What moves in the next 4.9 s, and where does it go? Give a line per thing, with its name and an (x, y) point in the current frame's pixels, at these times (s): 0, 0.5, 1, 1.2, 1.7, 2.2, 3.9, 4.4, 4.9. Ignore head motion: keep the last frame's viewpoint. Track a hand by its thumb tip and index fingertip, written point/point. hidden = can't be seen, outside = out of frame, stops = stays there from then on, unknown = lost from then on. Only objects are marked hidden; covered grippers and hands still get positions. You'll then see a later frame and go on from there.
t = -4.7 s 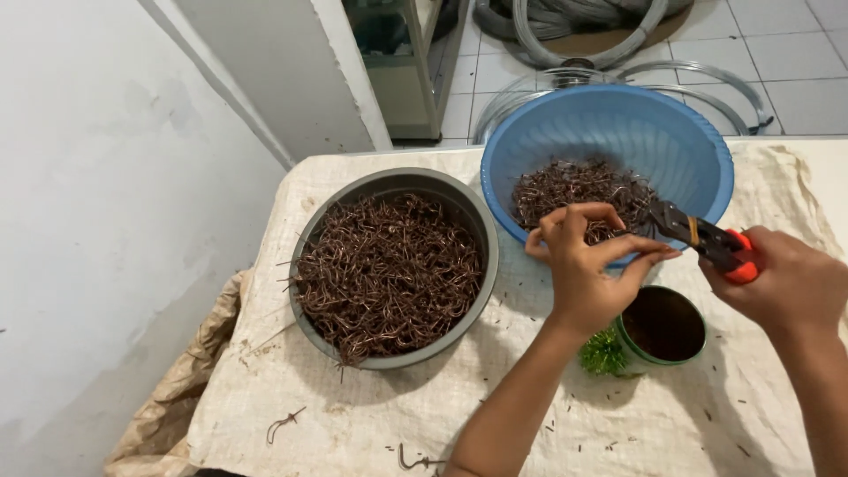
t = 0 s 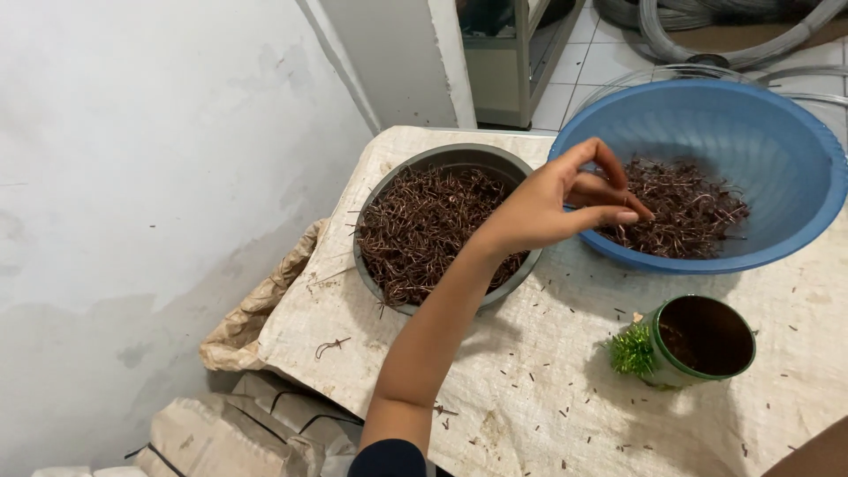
red-handled wire cutters: hidden hidden outside (804, 296) (765, 304) (780, 306) hidden hidden outside
rusty twisted wire piece: (645, 220) (656, 199) (676, 215) (683, 227) (692, 237) (687, 244) hidden hidden hidden
left hand: (629, 225)/(623, 194) (649, 216)/(651, 200) (673, 229)/(664, 218) (668, 238)/(661, 228) (666, 243)/(679, 238) (675, 242)/(677, 239) (644, 172)/(644, 172) (576, 174)/(567, 163) (500, 244)/(493, 227)

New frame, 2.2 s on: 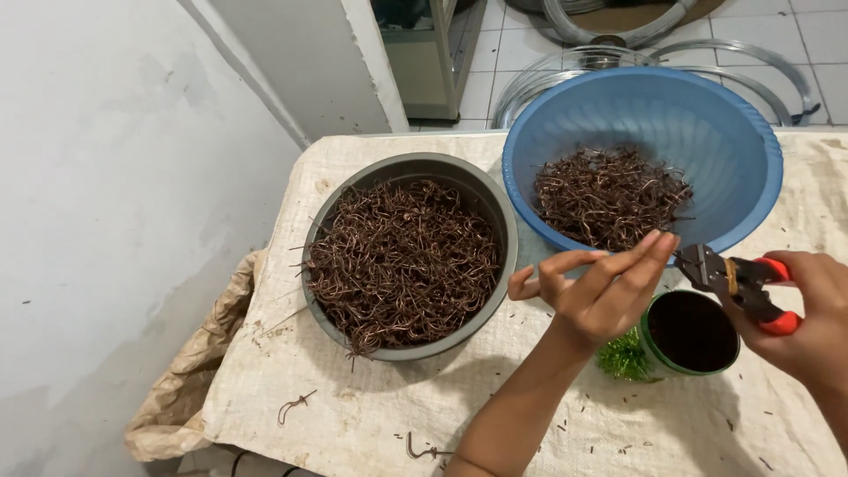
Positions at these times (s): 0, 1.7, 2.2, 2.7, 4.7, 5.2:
red-handled wire cutters: (737, 278) hidden hidden outside hidden (706, 258)
rusty twisted wire piece: hidden hidden hidden hidden (591, 232) (672, 291)
left hand: (664, 245)/(669, 244) (608, 169)/(608, 169) (538, 177)/(525, 165) (466, 256)/(454, 238) (595, 239)/(572, 191) (665, 296)/(651, 245)

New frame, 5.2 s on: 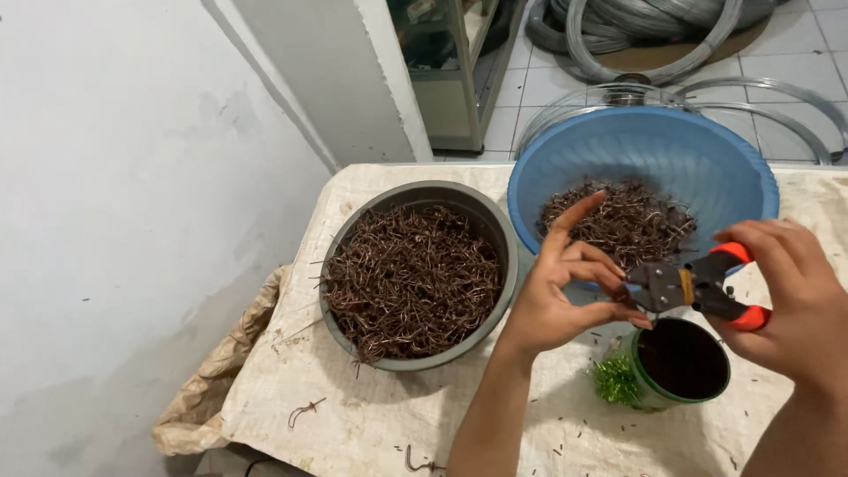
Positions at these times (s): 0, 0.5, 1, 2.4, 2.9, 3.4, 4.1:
red-handled wire cutters: (694, 286) (684, 291) (680, 285) (739, 268) (747, 271) (729, 271) (799, 253)
rusty twisted wire piece: (644, 310) (634, 315) (629, 307) (679, 273) (679, 272) (675, 268) hidden
left hand: (636, 314)/(626, 268) (628, 318)/(626, 279) (625, 306)/(622, 280) (672, 287)/(666, 275) (677, 292)/(672, 280) (666, 282)/(661, 274) (643, 247)/(631, 232)
right hand: (706, 301)/(723, 241) (694, 300)/(706, 243) (709, 291)/(718, 255) (746, 299)/(786, 235) (752, 290)/(785, 266) (745, 288)/(765, 292) (774, 260)/(809, 249)

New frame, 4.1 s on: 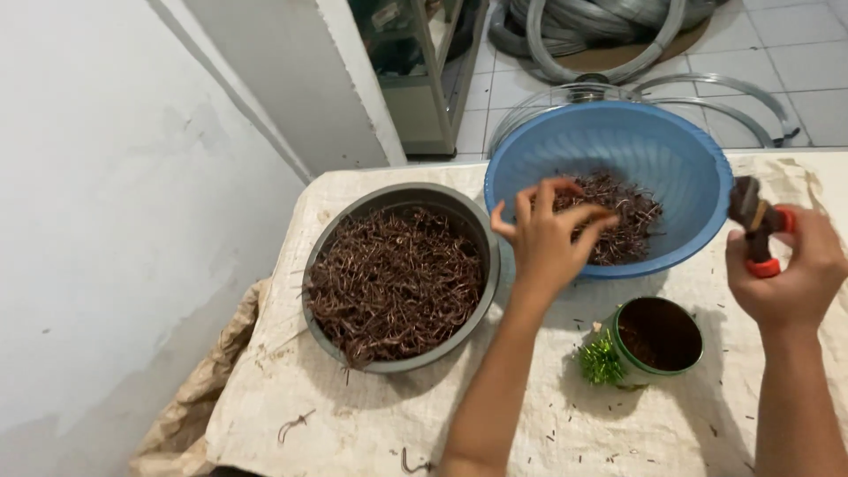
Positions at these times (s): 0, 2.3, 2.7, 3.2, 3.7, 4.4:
red-handled wire cutters: (757, 223) hidden (682, 265) (715, 296) stops
rusty twisted wire piece: hidden (495, 234) (619, 281) (655, 316) stops
left hand: (617, 225)/(605, 212) (486, 225)/(478, 224) (599, 244)/(577, 269) (646, 287)/(633, 281) (639, 296)/(632, 291) (649, 298)/(636, 290)

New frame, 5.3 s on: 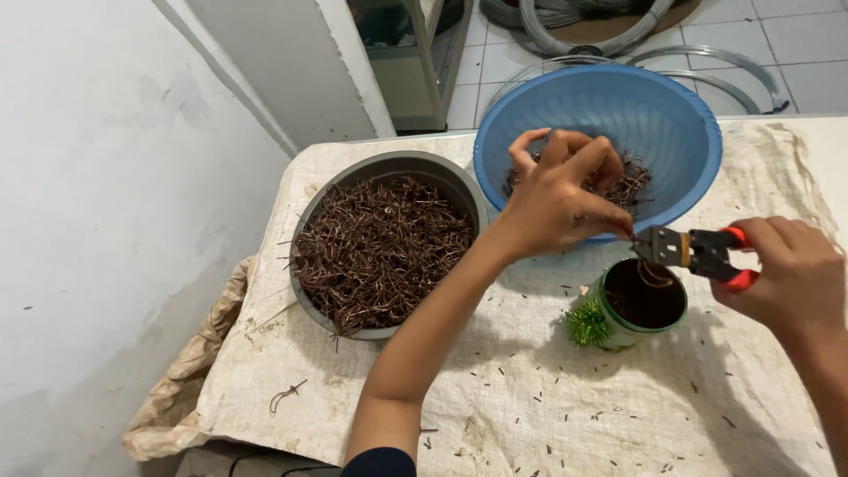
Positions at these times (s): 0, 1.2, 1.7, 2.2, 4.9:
red-handled wire cutters: (693, 250) (699, 201) (744, 159) (743, 167) (729, 186)
left hand: (630, 235)/(632, 221) (591, 180)/(590, 164) (496, 198)/(478, 193) (451, 260)/(455, 246) (503, 188)/(496, 176)
right hand: (731, 262)/(733, 237) (719, 223)/(740, 202) (722, 176)/(751, 152) (715, 182)/(747, 151) (693, 195)/(709, 166)

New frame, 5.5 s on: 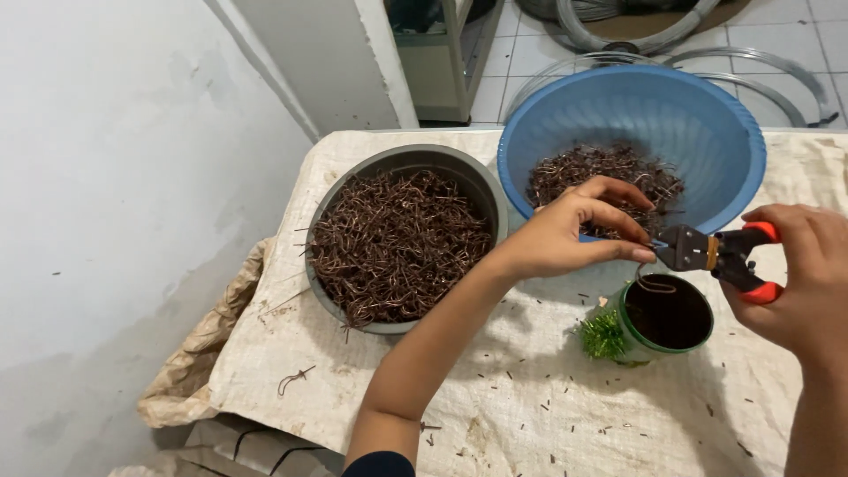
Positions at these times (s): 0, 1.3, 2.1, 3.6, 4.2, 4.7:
red-handled wire cutters: (718, 253) (747, 279) (741, 271) (804, 264) (732, 320) (733, 318)
rusty twisted wire piece: (649, 272) (691, 289) (697, 274) hidden hidden hidden
left hand: (646, 258)/(647, 249) (689, 285)/(687, 277) (701, 285)/(686, 274) (630, 215)/(622, 191) (558, 310)/(557, 275) (552, 301)/(551, 273)
right hand: (731, 263)/(751, 219) (750, 311)/(779, 236) (764, 301)/(776, 272) (783, 281)/(827, 266) (722, 346)/(772, 318) (722, 342)/(773, 317)

